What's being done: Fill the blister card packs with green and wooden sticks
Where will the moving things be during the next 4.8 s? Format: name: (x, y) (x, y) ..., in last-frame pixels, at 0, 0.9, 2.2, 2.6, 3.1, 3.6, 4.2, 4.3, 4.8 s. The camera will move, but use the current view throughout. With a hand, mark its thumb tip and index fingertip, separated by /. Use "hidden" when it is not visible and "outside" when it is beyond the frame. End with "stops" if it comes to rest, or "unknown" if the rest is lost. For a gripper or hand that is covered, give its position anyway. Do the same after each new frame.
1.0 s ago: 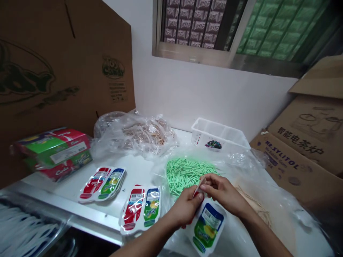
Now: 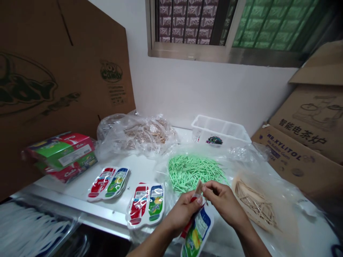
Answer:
red and green twin-bottle pack: (195, 227) (196, 231) (187, 196) (137, 188) (107, 187) (105, 184) stops
red and green twin-bottle pack: (147, 203) (147, 203) (147, 203) (147, 203) (147, 203) (144, 209) (150, 196) (157, 201) (175, 199)
left hand: (204, 198)/(209, 203) (201, 199)/(209, 197) (185, 202)/(183, 177) (134, 180)/(128, 163) (109, 180)/(102, 166) (139, 189)/(138, 189) (151, 198)/(149, 172) (161, 200)/(163, 187) (184, 192)/(182, 193)
right hand: (203, 188)/(202, 194) (202, 191)/(202, 187) (199, 196)/(192, 193) (148, 180)/(153, 186) (124, 176)/(125, 174) (154, 199)/(153, 201) (163, 193)/(164, 197) (169, 194)/(171, 198) (197, 171)/(196, 173)

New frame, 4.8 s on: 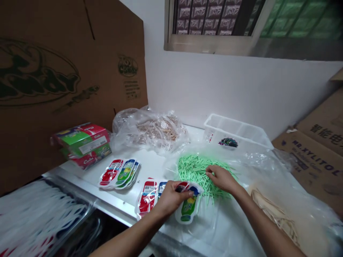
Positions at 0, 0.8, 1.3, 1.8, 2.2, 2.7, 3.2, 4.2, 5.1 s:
red and green twin-bottle pack: (186, 201) (188, 163) (206, 156) (207, 156) (208, 157) (205, 165) (201, 174) (204, 189) (201, 197)
small bunch of green sticks: hidden (213, 165) (216, 165) (214, 170) (216, 172) (219, 177) (218, 179) (213, 187) (211, 167)
left hand: (195, 194)/(193, 194) (189, 156)/(189, 162) (204, 155)/(207, 156) unknown
right hand: (208, 173)/(207, 175) (215, 168)/(211, 169) (216, 165)/(211, 164) (215, 167)/(209, 165) (215, 177)/(209, 178) (228, 169)/(224, 172) (216, 181)/(214, 181) (215, 194)/(216, 192) (211, 154)/(210, 163)

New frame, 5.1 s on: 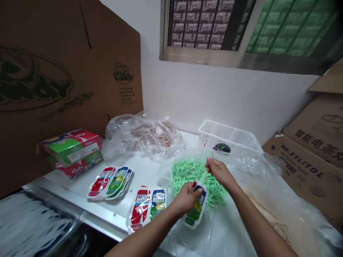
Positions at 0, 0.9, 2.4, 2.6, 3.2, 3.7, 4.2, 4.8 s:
red and green twin-bottle pack: (195, 205) (195, 204) (195, 209) (195, 210) (195, 211) (186, 195) (187, 194) (198, 198)
small bunch of green sticks: (205, 173) (198, 176) (197, 182) (196, 184) hidden hidden hidden hidden
left hand: (206, 188)/(201, 195) (202, 185)/(202, 190) (203, 191)/(203, 195) (202, 191)/(203, 196) (201, 192)/(204, 196) (197, 192)/(193, 193) (198, 197)/(192, 191) (210, 208)/(205, 198)
right hand: (205, 160)/(204, 169) (204, 179)/(205, 181) (204, 182)/(202, 181) (202, 181)/(201, 184) (205, 185)/(205, 185) (208, 182)/(204, 181) (208, 186)/(207, 185) (213, 192)/(212, 186)

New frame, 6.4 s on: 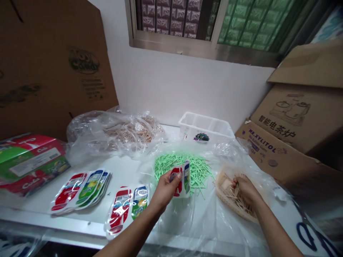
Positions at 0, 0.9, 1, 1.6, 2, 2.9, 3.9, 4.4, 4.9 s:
red and green twin-bottle pack: (181, 180) (199, 166) (200, 165) (196, 165) (189, 168) (172, 178) (184, 218) (187, 218) (183, 224)
small bunch of wooden sticks: (233, 184) (213, 178) (213, 180) (206, 177) (192, 183) (179, 175) (188, 175) (183, 175) (179, 177)
left hand: (184, 174)/(183, 177) (199, 164)/(197, 169) (198, 162)/(197, 167) (196, 164)/(195, 166) (188, 165)/(189, 169) (174, 185)/(174, 181) (188, 187)/(190, 193) (187, 185)/(187, 192) (184, 189)/(187, 194)
right hand: (234, 176)/(235, 181) (214, 174)/(210, 167) (211, 175)/(212, 167) (201, 179)/(198, 169) (195, 190)/(189, 191) (188, 181)/(187, 187) (188, 177)/(187, 183) (190, 176)/(190, 183) (184, 178)/(181, 184)

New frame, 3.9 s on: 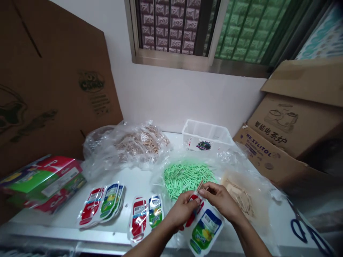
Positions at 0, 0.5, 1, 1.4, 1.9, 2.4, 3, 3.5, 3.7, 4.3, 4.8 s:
red and green twin-bottle pack: (200, 225) (206, 226) (205, 233) (193, 232) (193, 230) (188, 229) (188, 227) (189, 225) (185, 225) (181, 199) (175, 200)
small bunch of wooden sticks: (200, 188) (196, 188) (194, 191) (185, 189) (186, 188) (184, 188) (184, 190) (183, 188) (182, 190) hidden hidden
left hand: (201, 198)/(202, 202) (201, 198)/(201, 203) (200, 202)/(201, 204) (191, 200)/(193, 203) (191, 201)/(195, 203) (187, 202)/(191, 204) (188, 201)/(193, 203) (187, 201)/(192, 204) (186, 201)/(190, 205) (187, 202)/(187, 198) (174, 196)/(173, 189)
right hand: (200, 190)/(199, 194) (202, 189)/(202, 194) (198, 192)/(195, 196) (191, 191)/(188, 193) (192, 192)/(195, 199) (187, 191)/(185, 196) (187, 189)/(184, 192) (191, 193)/(192, 198) (189, 191)/(187, 194) (189, 183)/(184, 182) (194, 186)/(192, 184)

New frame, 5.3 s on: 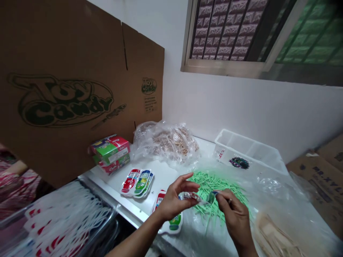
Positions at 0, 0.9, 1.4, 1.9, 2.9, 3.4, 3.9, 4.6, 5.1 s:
red and green twin-bottle pack: (198, 198) (149, 184) (134, 184) (137, 180) stops
red and green twin-bottle pack: (168, 212) (168, 212) (168, 212) (166, 211) (169, 208) (202, 216) (200, 209) (197, 191) (219, 174)
left hand: (198, 205)/(193, 175) (148, 178)/(145, 167) (148, 185)/(146, 180) (159, 195)/(159, 198) (164, 189)/(168, 187) (203, 196)/(204, 198) (208, 204)/(204, 207) (201, 181)/(199, 186) (218, 173)/(219, 179)
right hand: (221, 197)/(218, 197) (161, 172)/(163, 178) (163, 187)/(165, 193) (172, 211)/(173, 210) (178, 202)/(182, 189) (213, 207)/(215, 217) (251, 211)/(251, 205) (226, 186)/(225, 187) (224, 194)/(220, 193)

